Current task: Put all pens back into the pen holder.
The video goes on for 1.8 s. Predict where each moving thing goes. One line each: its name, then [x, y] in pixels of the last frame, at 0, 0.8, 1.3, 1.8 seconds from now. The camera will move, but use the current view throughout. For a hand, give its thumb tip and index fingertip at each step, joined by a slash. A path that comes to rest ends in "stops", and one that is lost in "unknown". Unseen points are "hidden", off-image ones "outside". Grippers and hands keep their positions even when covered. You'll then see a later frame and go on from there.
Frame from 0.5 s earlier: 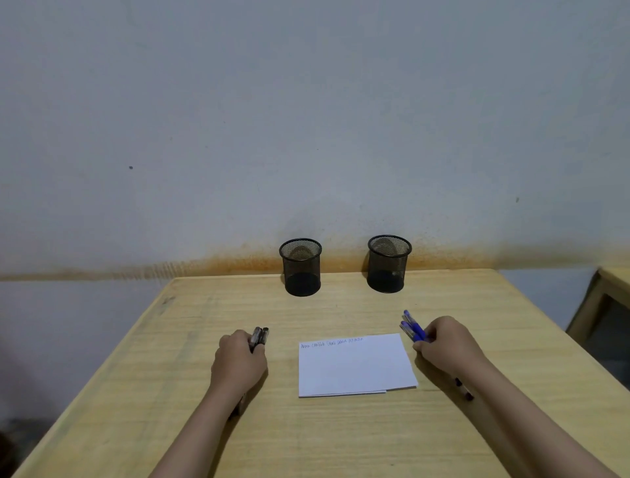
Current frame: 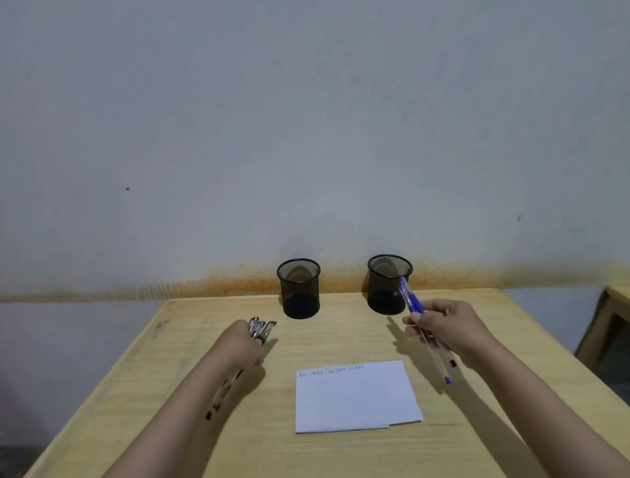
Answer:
bunch of black pens: [254, 337] [281, 258] [284, 271] [292, 279]
bunch of blue pens: [426, 329] [404, 246] [403, 261] [396, 279]
left hand: [257, 339]/[254, 343] [274, 247]/[267, 234] [279, 251]/[277, 244] [275, 243]/[261, 242]
right hand: [414, 316]/[409, 312] [406, 242]/[419, 226] [406, 250]/[434, 231] [417, 245]/[446, 242]

